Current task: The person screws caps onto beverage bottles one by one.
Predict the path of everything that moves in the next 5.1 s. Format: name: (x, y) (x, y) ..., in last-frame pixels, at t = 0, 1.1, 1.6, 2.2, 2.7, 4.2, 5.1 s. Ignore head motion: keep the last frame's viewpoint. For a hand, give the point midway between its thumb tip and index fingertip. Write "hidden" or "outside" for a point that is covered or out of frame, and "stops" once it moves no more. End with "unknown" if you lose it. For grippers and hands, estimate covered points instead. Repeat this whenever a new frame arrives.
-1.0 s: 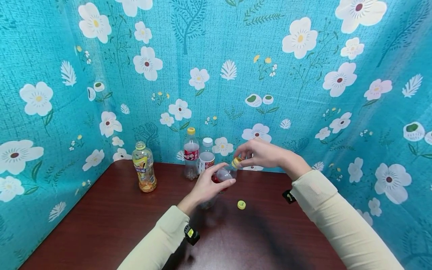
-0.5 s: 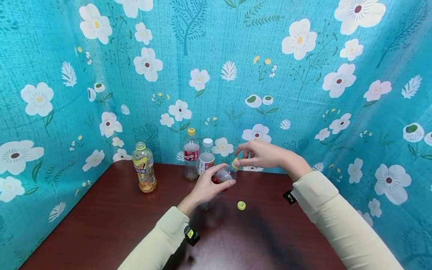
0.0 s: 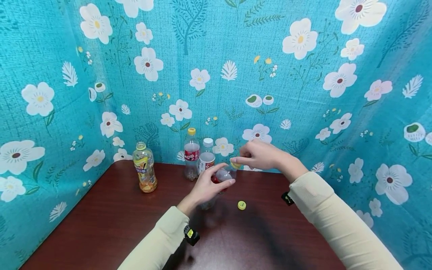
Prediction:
right hand: (244, 165) (236, 161) (241, 165) (238, 166) (237, 163) (237, 165) (234, 166)

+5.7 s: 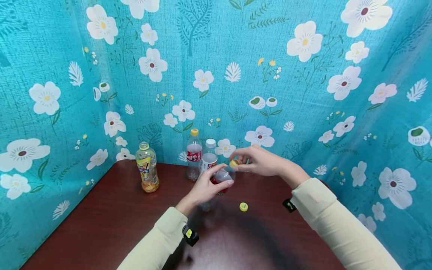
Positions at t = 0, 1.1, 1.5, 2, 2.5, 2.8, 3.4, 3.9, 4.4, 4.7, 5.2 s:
clear cola bottle with red label: (218, 183) (216, 182) (213, 186) (213, 185) (216, 179) (215, 173) (212, 165) stops
golden yellow bottle cap: (234, 164) (231, 162) (229, 165) (227, 162) (223, 155) (220, 151) (213, 143) stops
left hand: (233, 173) (231, 173) (230, 176) (227, 174) (225, 166) (223, 161) (218, 151) (214, 154) (194, 171) (175, 169) (151, 158)
right hand: (235, 165) (232, 166) (232, 170) (229, 166) (236, 166) (245, 178) (249, 190) (246, 206) (242, 211) stops

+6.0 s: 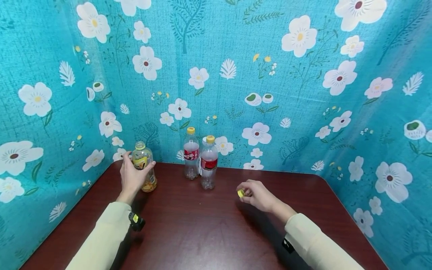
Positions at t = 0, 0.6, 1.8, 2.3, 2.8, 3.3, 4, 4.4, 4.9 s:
iced tea bottle with yellow label: (144, 167) (157, 172) (187, 177) (198, 181) (211, 182) (217, 185) stops
lemon yellow bottle cap: (241, 194) (239, 184) (240, 173) (237, 168) (235, 163) (233, 166) (230, 167) (232, 169) (232, 171)
left hand: (144, 156) (162, 161) (197, 168) (207, 173) (220, 176) (226, 181) stops
right hand: (242, 197) (240, 188) (241, 176) (237, 172) (236, 166) (234, 168) (231, 169) (233, 171) (236, 171)

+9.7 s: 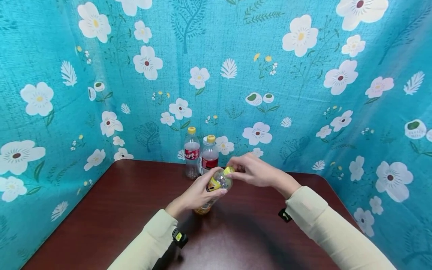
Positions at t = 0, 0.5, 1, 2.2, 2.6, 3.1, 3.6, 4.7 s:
right hand: (229, 176) (226, 172) (224, 175) (223, 169) (228, 174) (233, 171) (225, 172) (224, 172)

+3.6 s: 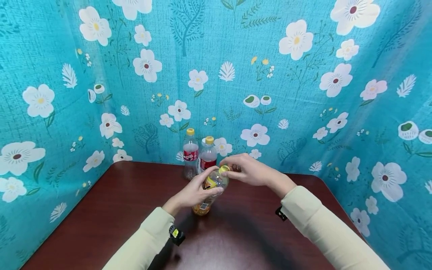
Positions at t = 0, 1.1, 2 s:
iced tea bottle with yellow label: (211, 190) (211, 191) (203, 184)
lemon yellow bottle cap: (224, 170) (223, 171) (206, 161)
left hand: (224, 177) (223, 178) (209, 168)
right hand: (223, 172) (222, 172) (224, 163)

